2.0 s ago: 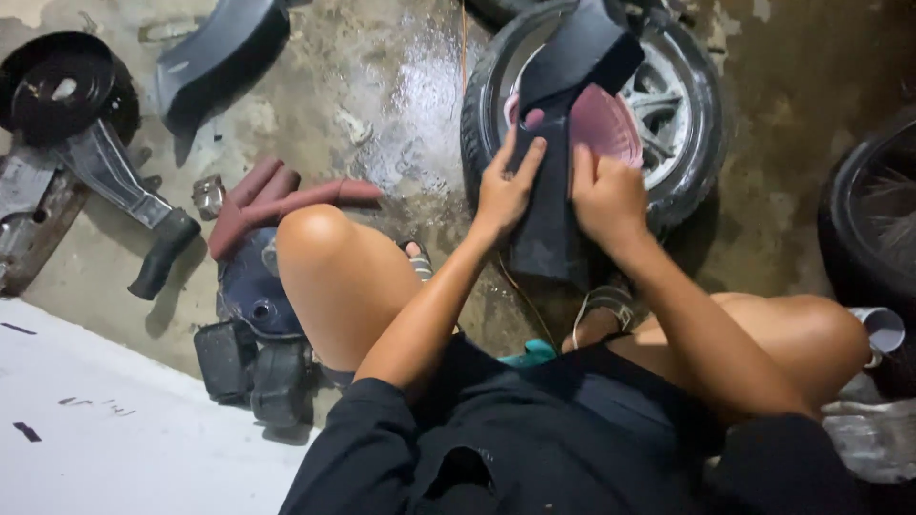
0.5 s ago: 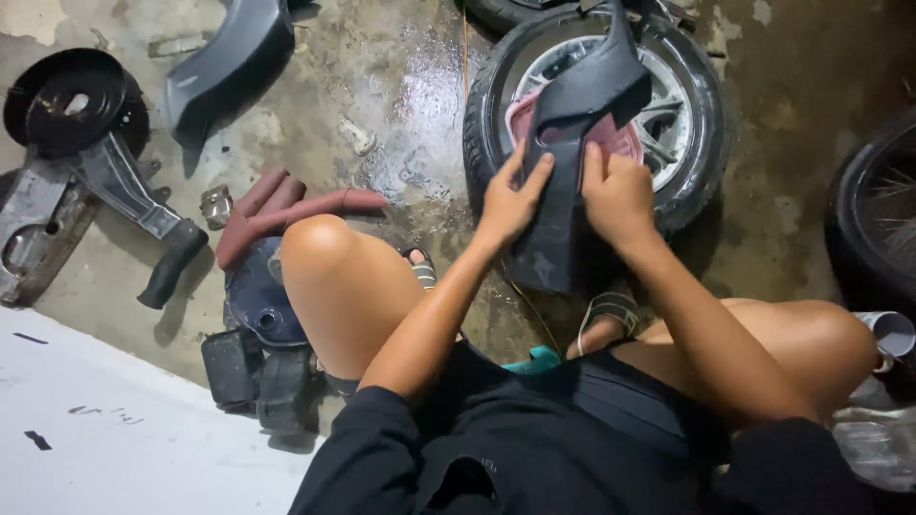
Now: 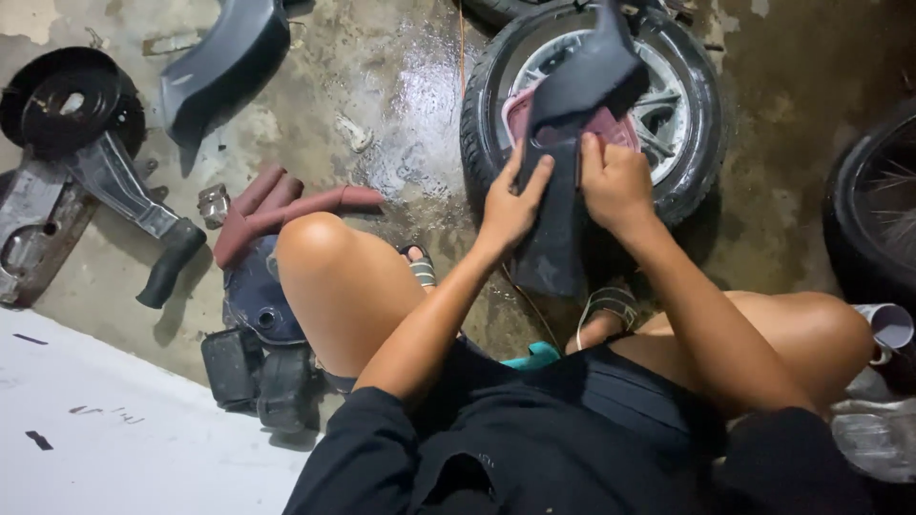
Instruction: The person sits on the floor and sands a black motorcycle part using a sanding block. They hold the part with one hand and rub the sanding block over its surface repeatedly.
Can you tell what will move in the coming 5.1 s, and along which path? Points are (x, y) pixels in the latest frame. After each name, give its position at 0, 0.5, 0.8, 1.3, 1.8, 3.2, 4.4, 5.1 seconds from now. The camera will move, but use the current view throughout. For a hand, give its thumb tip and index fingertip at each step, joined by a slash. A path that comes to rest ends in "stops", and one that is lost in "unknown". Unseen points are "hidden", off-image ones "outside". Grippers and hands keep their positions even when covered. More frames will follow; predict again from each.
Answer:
reddish-brown sanding block: (580, 163) (572, 176) (579, 168) (573, 179) (581, 172) (583, 173) (570, 181) (580, 191)
left hand: (551, 157)/(525, 137) (545, 143)/(518, 125) (555, 146)/(527, 127) (551, 140)/(526, 122) (552, 149)/(528, 132) (559, 148)/(528, 123) (546, 136)/(528, 123) (522, 156)/(546, 161)
right hand: (587, 136)/(587, 170) (575, 151)/(579, 184) (582, 143)/(585, 177) (577, 155)/(581, 187) (590, 148)/(589, 182) (592, 148)/(588, 182) (576, 157)/(579, 188) (587, 166)/(595, 212)

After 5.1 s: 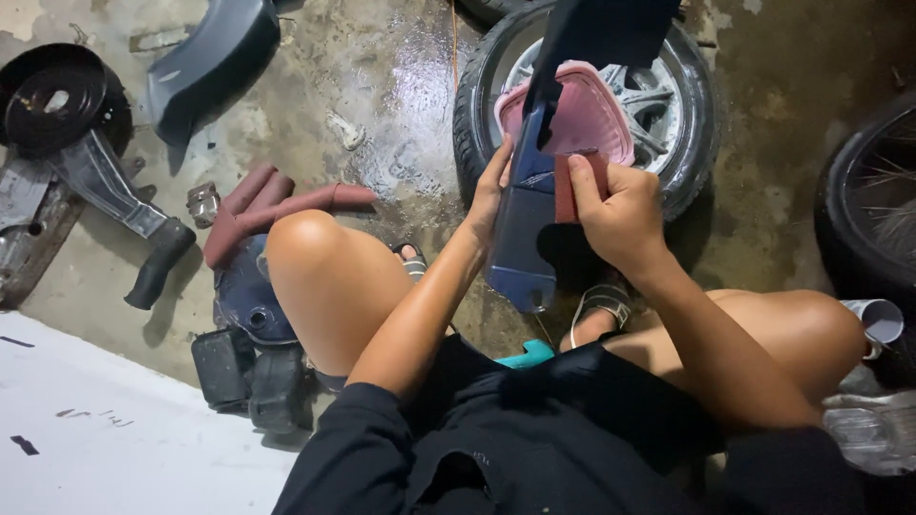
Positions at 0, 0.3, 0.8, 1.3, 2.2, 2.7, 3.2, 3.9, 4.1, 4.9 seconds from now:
black plastic motorcycle cover: (538, 136) (533, 136) (537, 135) (544, 134) (516, 127) (503, 121) (483, 121) (488, 131) (487, 132) (506, 145)
reddish-brown sanding block: (572, 186) (573, 186) (574, 185) (575, 185) (550, 194) (538, 196) (543, 194) (545, 201) (546, 201) (540, 183)
left hand: (514, 151)/(539, 156) (521, 138)/(555, 144) (521, 132)/(548, 142) (530, 147)/(560, 160) (529, 154)/(531, 156) (511, 131)/(517, 149) (503, 131)/(510, 147) (464, 127)/(508, 153) (463, 112)/(516, 138) (483, 130)/(526, 158)
right hand: (579, 162)/(587, 207) (583, 159)/(586, 206) (580, 160)/(588, 202) (583, 160)/(589, 199) (540, 178)/(561, 199) (518, 200)/(555, 199) (522, 198)/(559, 201) (525, 201)/(558, 210) (525, 200)/(557, 212) (522, 167)/(544, 192)

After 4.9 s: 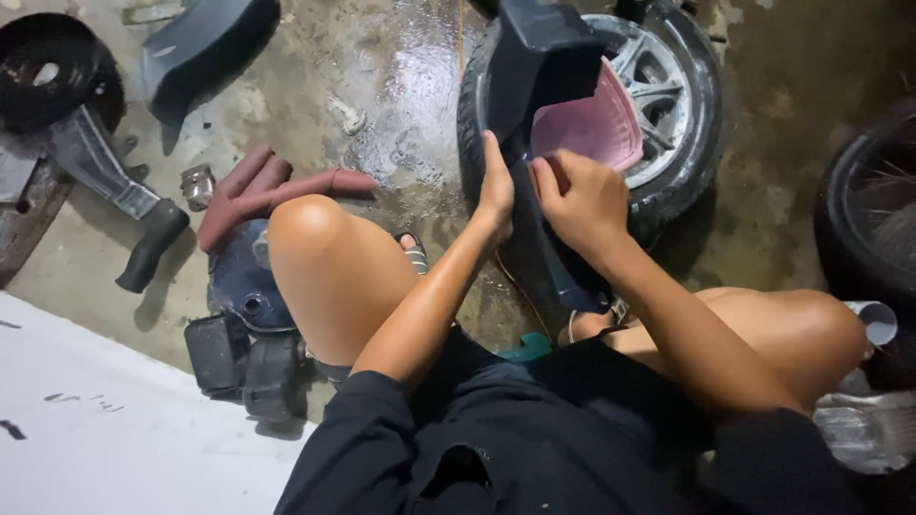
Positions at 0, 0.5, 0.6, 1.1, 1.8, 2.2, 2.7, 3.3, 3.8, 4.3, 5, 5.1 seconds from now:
reddish-brown sanding block: (550, 176) (544, 199) (543, 177) (545, 191) (549, 177) (545, 199) (554, 182) (546, 187) (550, 176) (557, 194) (574, 193) (574, 196)
left hand: (494, 120)/(535, 149) (479, 116)/(518, 146) (483, 120)/(529, 146) (471, 107)/(505, 131) (492, 125)/(530, 158) (472, 108)/(509, 135) (487, 118)/(526, 154) (489, 114)/(527, 148) (492, 121)/(530, 150) (480, 109)/(517, 150) (490, 111)/(531, 148) (488, 114)/(521, 157)
right hand: (532, 159)/(553, 185) (536, 179)/(560, 203) (536, 155)/(553, 181) (538, 170)/(561, 198) (547, 155)/(567, 184) (539, 177)/(558, 207) (548, 160)/(570, 188) (545, 165)/(564, 194) (541, 153)/(560, 186) (548, 171)/(569, 204) (549, 175)/(584, 204) (551, 185)/(587, 209)

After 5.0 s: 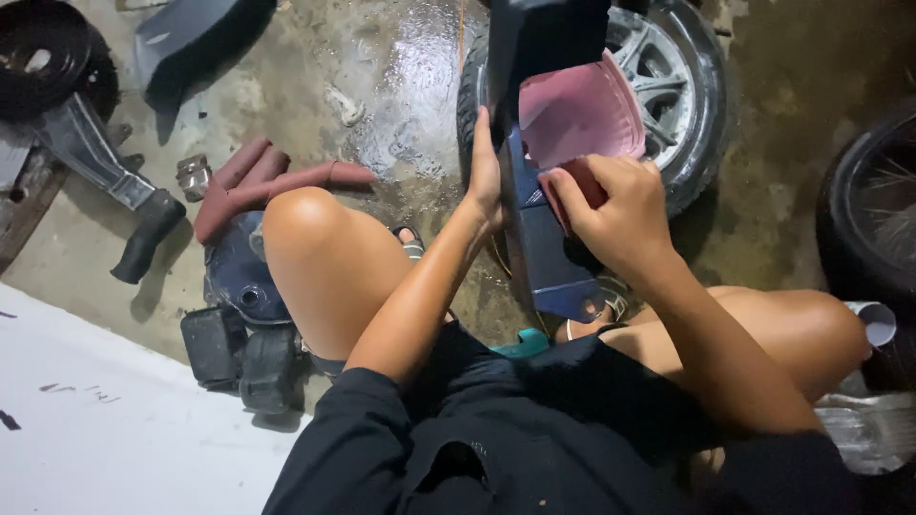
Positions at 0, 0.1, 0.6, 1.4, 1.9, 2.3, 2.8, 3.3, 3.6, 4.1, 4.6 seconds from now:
black plastic motorcycle cover: (510, 140) (508, 140) (517, 150) (530, 145) (540, 152) (538, 158) (538, 152) (537, 148) (537, 152) (550, 158) (551, 164)
reddish-brown sanding block: (572, 189) (573, 192) (567, 205) (572, 187) (569, 190) (574, 190) (562, 204) (566, 190) (566, 194) (578, 177) (584, 166)
left hand: (489, 103)/(530, 142) (486, 107)/(520, 151) (498, 107)/(529, 158) (520, 112)/(540, 147) (546, 113)/(555, 149) (551, 111)/(559, 158) (544, 121)/(549, 169) (541, 115)/(550, 158) (538, 115)/(548, 161) (561, 119)/(566, 170) (565, 127)/(568, 179)
right hand: (547, 170)/(582, 200) (549, 181)/(585, 205) (534, 202)/(573, 206) (551, 183)/(579, 192) (546, 184)/(573, 199) (548, 178)/(573, 191) (532, 197)/(560, 208) (540, 179)/(570, 197) (539, 183)/(568, 200) (554, 164)/(577, 179) (554, 156)/(576, 178)

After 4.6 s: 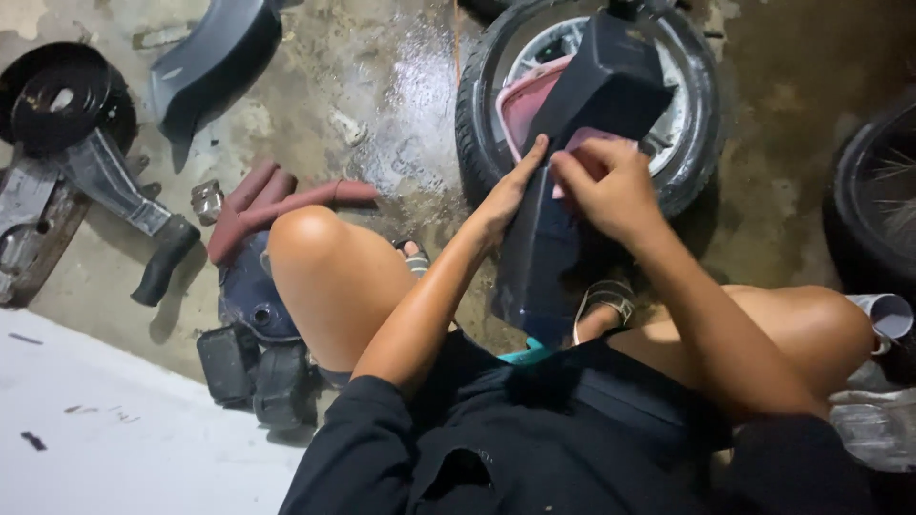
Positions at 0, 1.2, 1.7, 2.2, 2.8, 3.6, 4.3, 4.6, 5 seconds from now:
black plastic motorcycle cover: (544, 172) (551, 171) (547, 182) (545, 181) (548, 173) (536, 175) (489, 147) (499, 127) (506, 123)
reddish-brown sanding block: (577, 172) (570, 196) (576, 194) (574, 193) (579, 196) (573, 201) (556, 151) (544, 142) (562, 106)
left hand: (555, 136)/(563, 185) (561, 133)/(571, 187) (552, 142)/(563, 199) (556, 139)/(566, 197) (546, 136)/(571, 179) (534, 126)/(565, 162) (462, 132)/(484, 144) (470, 106)/(490, 120) (490, 106)/(490, 121)
right hand: (547, 163)/(571, 184) (538, 196)/(553, 211) (547, 185)/(573, 205) (543, 182)/(555, 200) (560, 162)/(573, 204) (556, 154)/(561, 198) (559, 145)/(561, 147) (540, 117)/(534, 126) (559, 102)/(560, 101)

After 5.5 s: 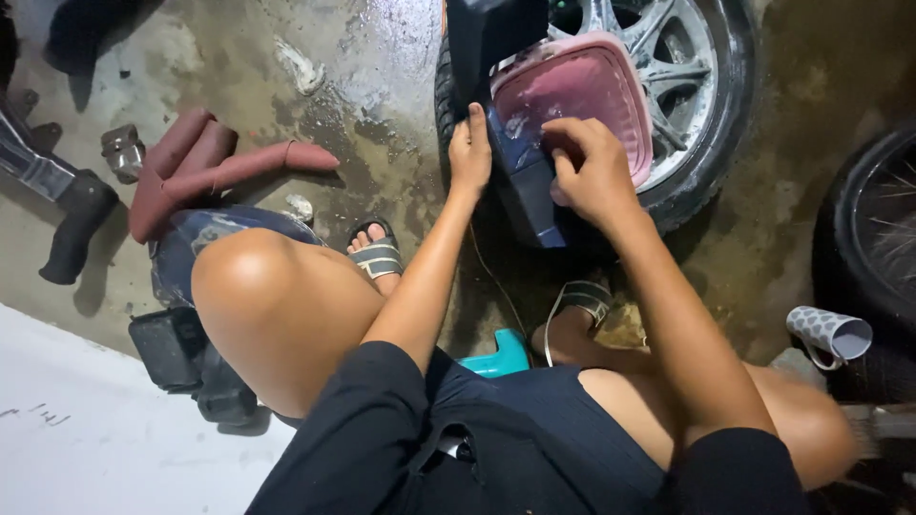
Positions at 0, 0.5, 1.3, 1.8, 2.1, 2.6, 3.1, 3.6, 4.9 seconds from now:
left hand: (473, 108)/(491, 126) (494, 122)/(470, 109) (514, 140)/(456, 106) (498, 114)/(455, 90) (509, 143)/(456, 93) (482, 109)/(469, 86) (502, 132)/(461, 90) (513, 155)/(454, 93) (505, 133)/(466, 88)

